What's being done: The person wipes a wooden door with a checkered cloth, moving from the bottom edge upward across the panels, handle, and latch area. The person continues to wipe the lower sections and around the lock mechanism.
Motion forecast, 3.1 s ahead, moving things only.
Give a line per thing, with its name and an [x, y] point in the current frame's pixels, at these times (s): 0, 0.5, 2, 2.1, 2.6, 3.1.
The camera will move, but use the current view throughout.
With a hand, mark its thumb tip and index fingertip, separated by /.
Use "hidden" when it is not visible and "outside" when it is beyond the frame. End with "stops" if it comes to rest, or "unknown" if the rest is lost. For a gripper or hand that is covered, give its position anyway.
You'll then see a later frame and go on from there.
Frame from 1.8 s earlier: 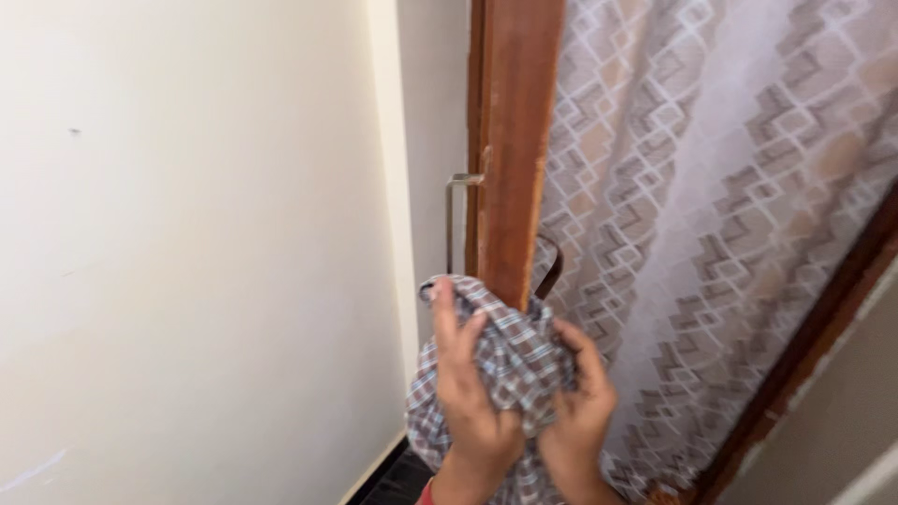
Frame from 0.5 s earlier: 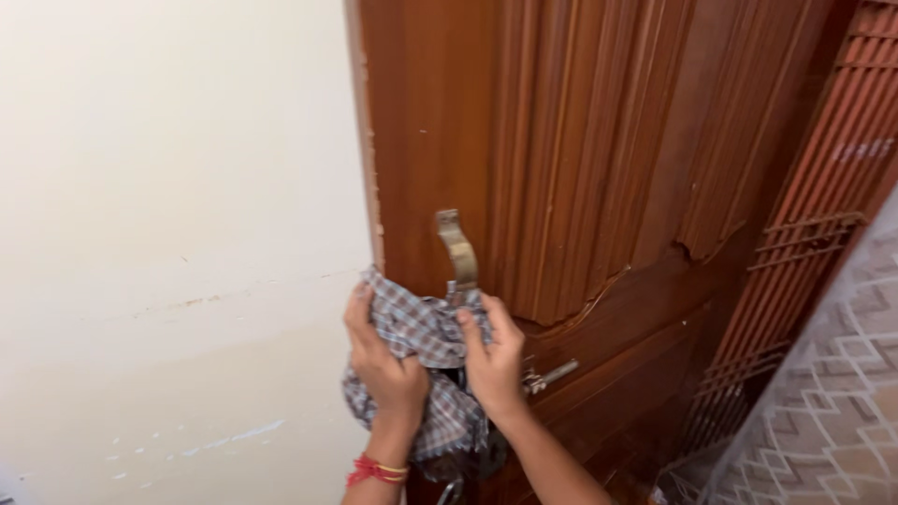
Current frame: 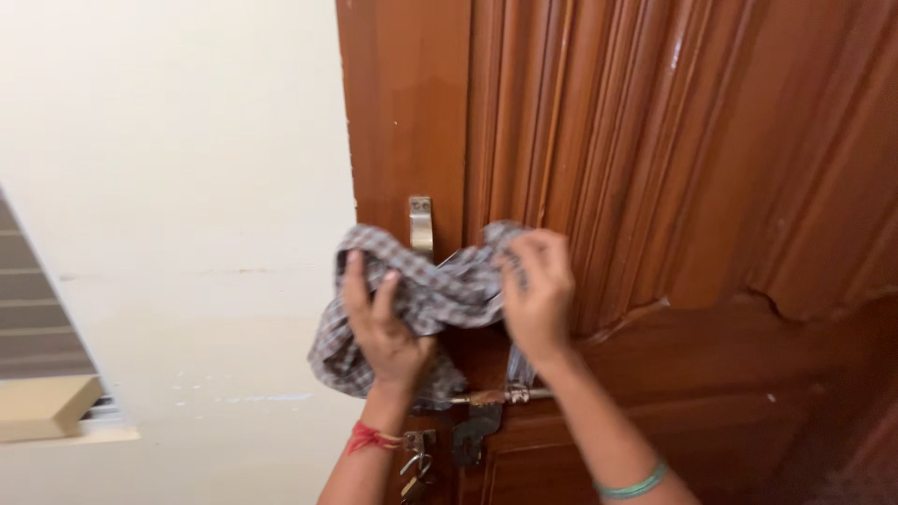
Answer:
checkered cloth: [428, 297] [507, 212] [470, 37] [476, 13] [548, 16] outside
wooden door: [645, 245] [491, 73] stops
left hand: [421, 297]/[389, 268] [452, 223]/[454, 162] [478, 79]/[441, 6] [486, 73]/outside [557, 93]/[539, 19] [599, 5]/outside
right hand: [499, 257]/[504, 246] [559, 201]/[577, 145] outside outside outside unknown

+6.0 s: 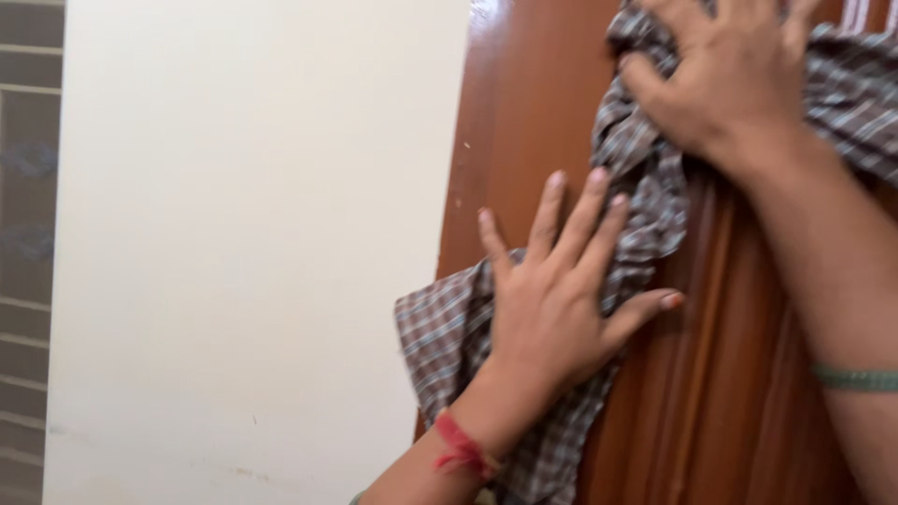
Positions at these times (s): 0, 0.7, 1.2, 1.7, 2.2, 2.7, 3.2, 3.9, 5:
checkered cloth: [638, 224] outside [680, 417] [718, 405] outside [821, 280] [893, 253] outside outside
left hand: [679, 302]/[613, 203] outside outside/[634, 441] outside/[673, 440] outside [877, 433]/[804, 305] outside/[856, 241] outside outside

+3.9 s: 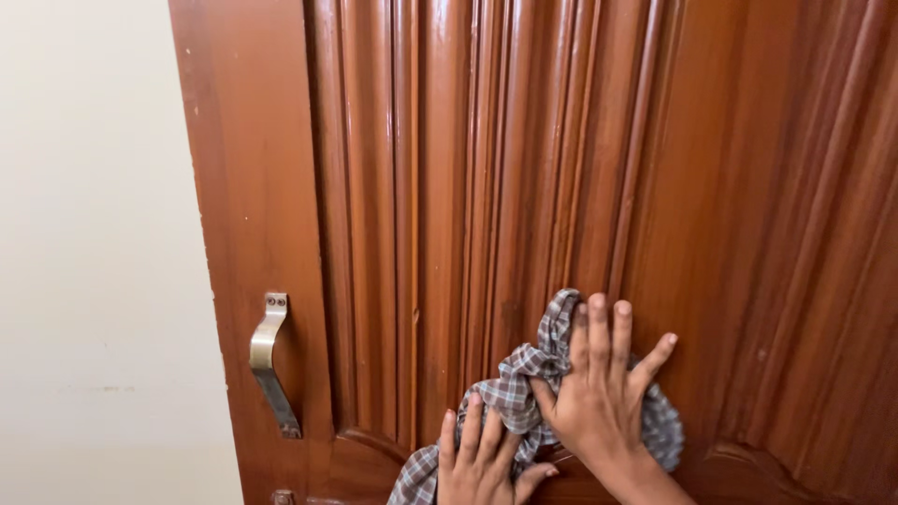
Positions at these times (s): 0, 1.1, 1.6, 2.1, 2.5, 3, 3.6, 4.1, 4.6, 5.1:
checkered cloth: [522, 400] [616, 59] [558, 176] [554, 383] [533, 485] outside outside outside outside outside
left hand: [556, 469]/[517, 405] [669, 77]/outside [575, 234]/[525, 160] [555, 441]/[525, 390] outside/[512, 479] outside/[485, 497] outside/[417, 481] [345, 482]/[360, 447] outside/[457, 491] outside/[520, 494]

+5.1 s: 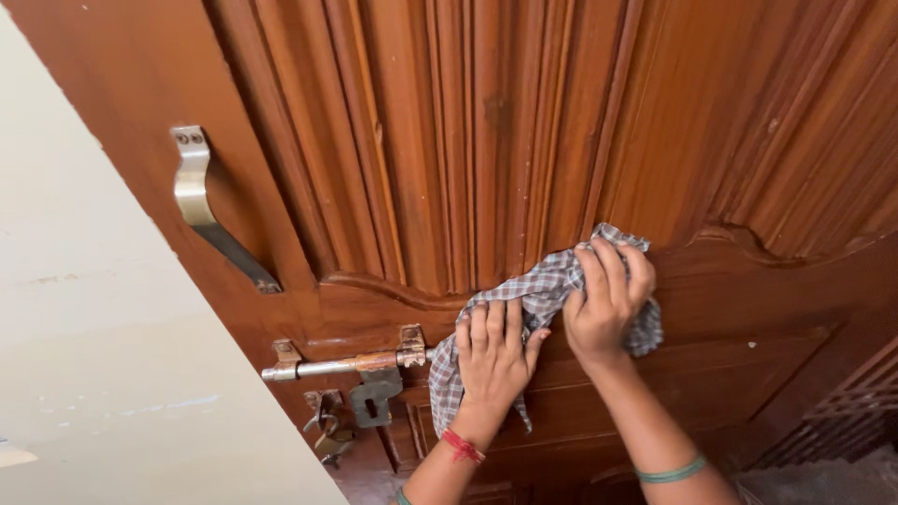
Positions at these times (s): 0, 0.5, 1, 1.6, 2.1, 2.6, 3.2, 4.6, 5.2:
checkered cloth: [540, 302] [566, 282] [595, 264] [646, 314] [597, 349] [483, 387] [462, 395] [720, 360] [663, 339]
left hand: [543, 328]/[512, 297] [550, 311]/[526, 293] [596, 309]/[563, 280] [640, 349]/[635, 319] [583, 371]/[576, 339] [476, 405]/[457, 382] [463, 413]/[434, 392] [693, 388]/[702, 354] [623, 371]/[623, 343]
right hand: [579, 275]/[584, 249] [591, 264]/[654, 223] [634, 231]/[696, 190] [702, 279]/[741, 255] [646, 323]/[698, 298] [517, 378]/[561, 350] [523, 397]/[511, 374] [805, 360]/[803, 335] [733, 291]/[726, 260]

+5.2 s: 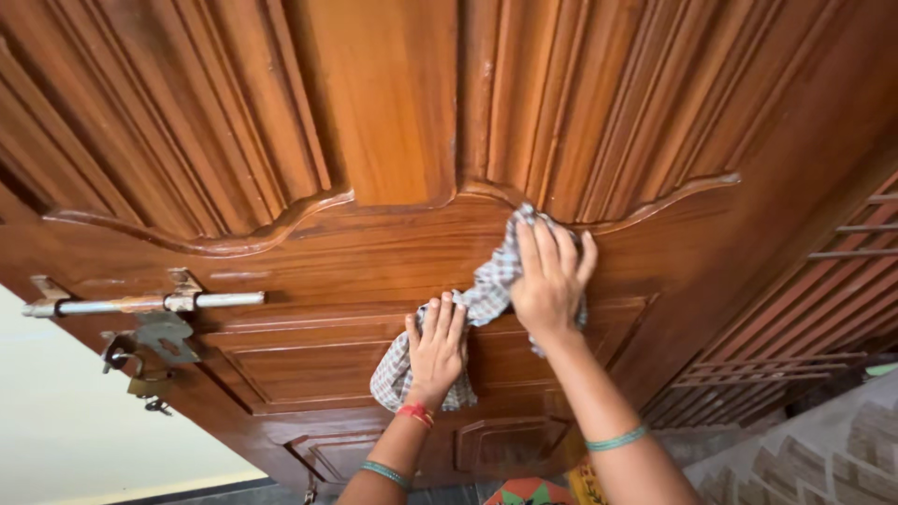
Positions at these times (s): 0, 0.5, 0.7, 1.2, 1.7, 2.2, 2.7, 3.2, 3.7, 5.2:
checkered cloth: [484, 302] [588, 282] [608, 273] [502, 304] [395, 261] [467, 291] [501, 324] [528, 322] [412, 330] [58, 266]
left hand: [463, 331]/[463, 303] [534, 325]/[552, 292] [552, 315]/[579, 280] [441, 331]/[453, 300] [379, 317]/[339, 287] [443, 331]/[421, 302] [491, 349]/[469, 323] [502, 347]/[497, 321] [382, 349]/[372, 327] [10, 294]/outside
right hand: [537, 257]/[529, 225] [691, 223]/[676, 199] [721, 222]/[715, 187] [566, 292]/[594, 247] [435, 232]/[451, 188] [536, 266]/[548, 234] [583, 329]/[594, 309] [615, 326]/[629, 304] [491, 334]/[496, 316] [132, 261]/[114, 232]

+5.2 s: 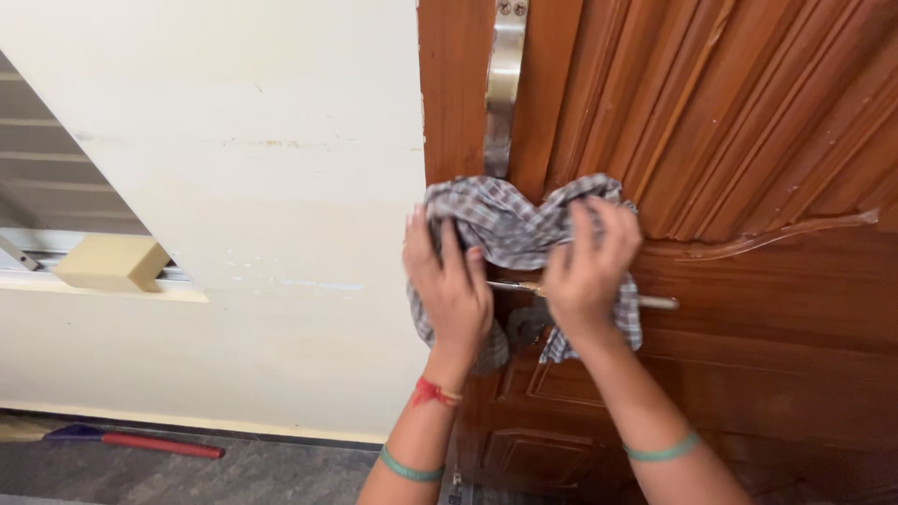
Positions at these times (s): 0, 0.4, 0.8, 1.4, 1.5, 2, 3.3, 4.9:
checkered cloth: [516, 238] [546, 262] [588, 279] [627, 252] [630, 224] [571, 228] [591, 221] outside
left hand: [473, 257]/[456, 234] [532, 276]/[514, 256] [595, 312]/[577, 270] [610, 302]/[588, 245] [604, 282]/[575, 227] [580, 267]/[544, 220] [528, 257]/[550, 219] [568, 52]/outside
right hand: [569, 242]/[575, 214] [603, 263]/[609, 235] [689, 282]/[681, 262] [805, 239]/[806, 208] [795, 187]/[803, 153] [597, 200]/[604, 156] [701, 182]/[719, 129] outside

